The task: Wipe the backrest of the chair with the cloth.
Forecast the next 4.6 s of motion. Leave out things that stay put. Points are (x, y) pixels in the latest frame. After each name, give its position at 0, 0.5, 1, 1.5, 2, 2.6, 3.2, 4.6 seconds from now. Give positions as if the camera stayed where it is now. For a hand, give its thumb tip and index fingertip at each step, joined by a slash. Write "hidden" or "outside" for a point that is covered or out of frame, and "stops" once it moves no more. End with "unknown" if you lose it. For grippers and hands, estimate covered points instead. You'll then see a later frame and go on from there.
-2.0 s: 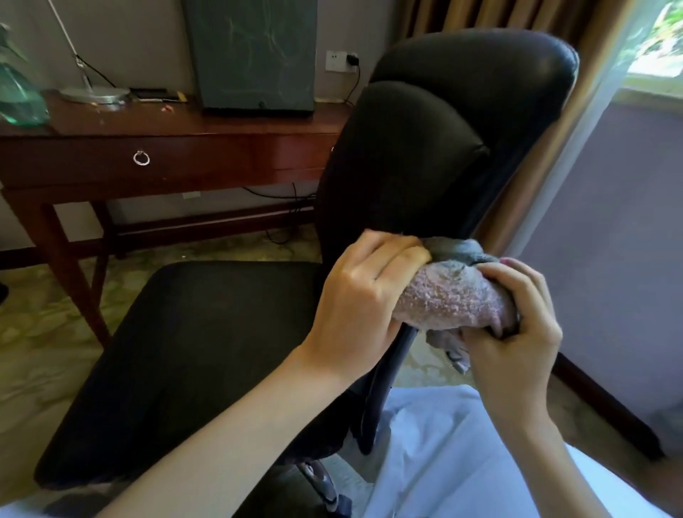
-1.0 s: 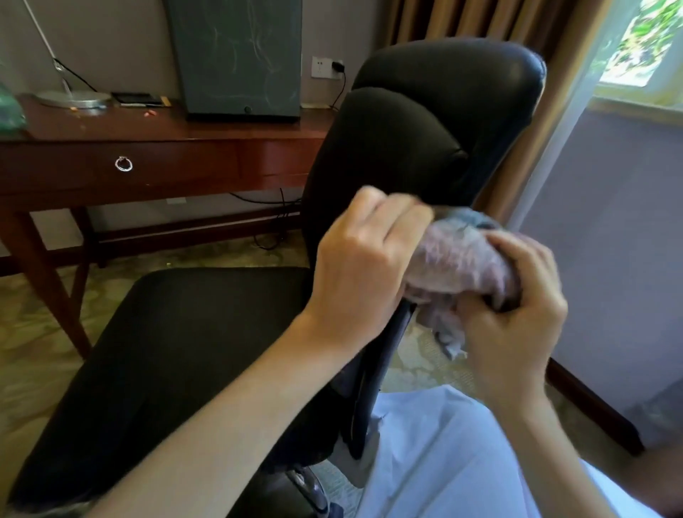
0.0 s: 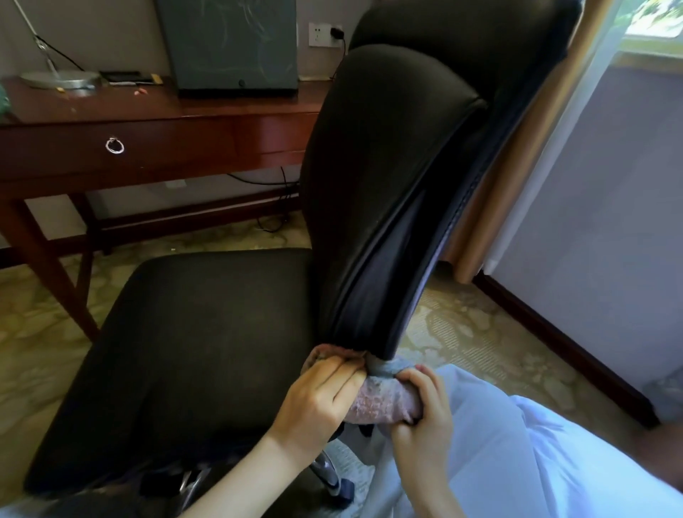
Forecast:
gray-purple cleaning cloth: (378, 391) (432, 297) (459, 234) (376, 394) (377, 405) (466, 209) (388, 365) (428, 295)
left hand: (350, 369)/(359, 363) (387, 284)/(392, 262) (397, 248)/(412, 194) (345, 376)/(359, 366) (349, 391)/(363, 378) (396, 203)/(420, 156) (363, 351)/(369, 335) (379, 296)/(392, 267)
right hand: (392, 424)/(395, 372) (446, 327)/(448, 272) (473, 269)/(483, 203) (395, 428)/(394, 376) (387, 436)/(389, 385) (485, 242)/(501, 178) (402, 395)/(405, 352) (452, 324)/(447, 270)

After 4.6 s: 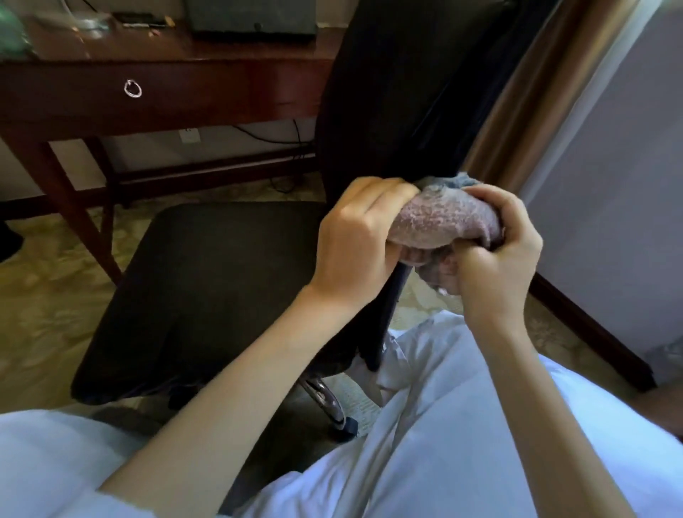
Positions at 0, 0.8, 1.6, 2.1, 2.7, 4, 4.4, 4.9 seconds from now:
gray-purple cleaning cloth: (441, 219) (383, 328) (321, 370) (241, 391) (329, 381) (247, 402) (326, 399) (174, 401)
left hand: (394, 220)/(408, 191) (355, 326)/(367, 310) (295, 371)/(309, 359) (211, 404)/(221, 383) (301, 393)/(306, 387) (209, 423)/(220, 401) (294, 404)/(296, 406) (131, 426)/(145, 400)
right hand: (461, 247)/(461, 194) (393, 346)/(399, 314) (338, 397)/(338, 360) (261, 413)/(259, 378) (351, 392)/(343, 369) (268, 411)/(262, 392) (339, 413)/(343, 386) (197, 412)/(202, 391)

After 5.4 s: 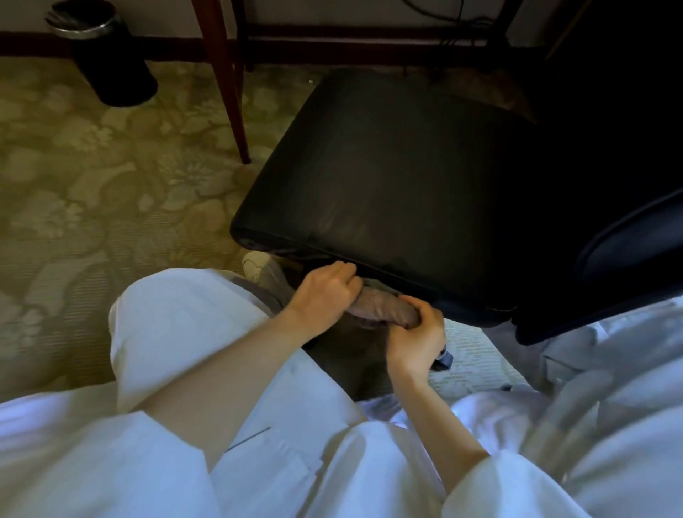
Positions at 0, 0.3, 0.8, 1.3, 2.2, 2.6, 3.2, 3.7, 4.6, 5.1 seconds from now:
gray-purple cleaning cloth: (379, 304) (369, 297) (228, 233) (305, 259) (259, 258) (234, 236) (387, 304) (414, 321) (282, 250) (444, 316)
left hand: (342, 303)/(350, 291) (334, 300)/(343, 287) (202, 239)/(210, 224) (273, 259)/(281, 245) (241, 257)/(243, 247) (223, 234)/(224, 224) (359, 285)/(363, 277) (384, 300)/(395, 292) (259, 241)/(263, 227) (419, 311)/(415, 304)
right hand: (400, 326)/(399, 299) (393, 315)/(389, 289) (254, 257)/(251, 228) (330, 291)/(329, 259) (283, 270)/(269, 249) (253, 244)/(246, 227) (416, 348)/(415, 310) (442, 348)/(444, 322) (306, 273)/(302, 248) (456, 354)/(458, 320)

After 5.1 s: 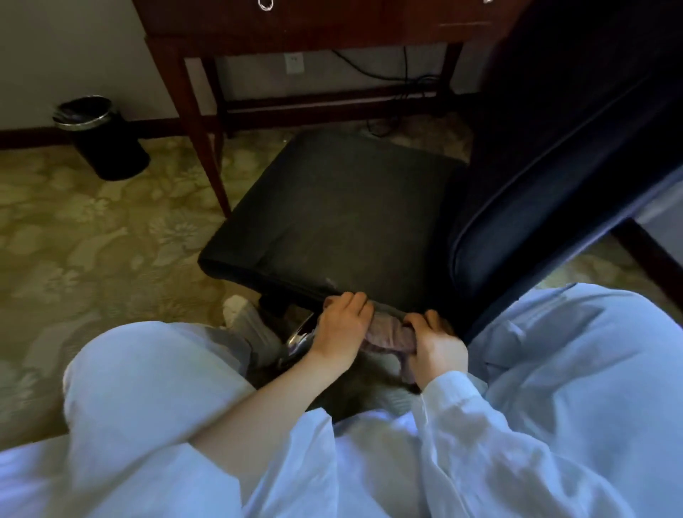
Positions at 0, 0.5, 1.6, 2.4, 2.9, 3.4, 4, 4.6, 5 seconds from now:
gray-purple cleaning cloth: (387, 331) (396, 333) (463, 249) (522, 161) outside outside outside outside outside
left hand: (362, 328)/(362, 323) (366, 334)/(377, 303) (418, 242)/(447, 202) (455, 165)/(497, 128) (373, 24)/outside outside outside outside outside
right hand: (403, 365)/(402, 333) (429, 344)/(417, 314) (487, 324)/(495, 262) (571, 216)/(568, 161) (463, 45)/outside outside outside outside outside

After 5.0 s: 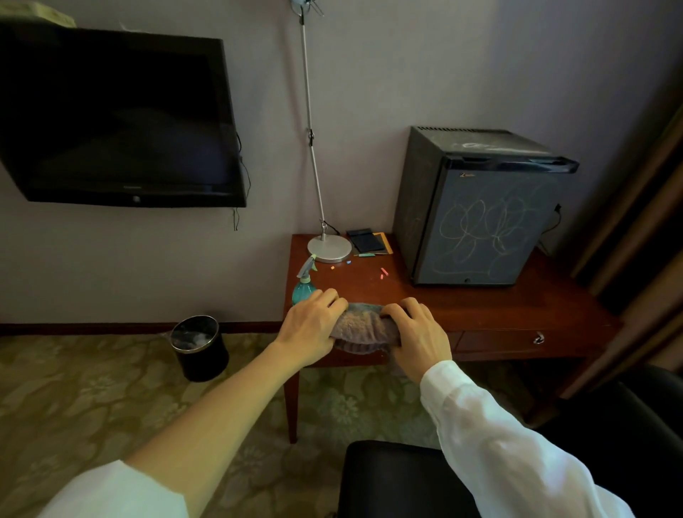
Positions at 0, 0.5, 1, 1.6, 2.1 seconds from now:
gray-purple cleaning cloth: (363, 328) (320, 294) (328, 269) (359, 268) (356, 300)
left hand: (333, 336)/(344, 308) (294, 299)/(309, 278) (306, 271)/(318, 251) (341, 269)/(350, 254) (337, 303)/(343, 292)
right hand: (390, 346)/(384, 315) (337, 305)/(337, 283) (341, 282)/(345, 259) (371, 276)/(373, 261) (369, 309)/(368, 296)

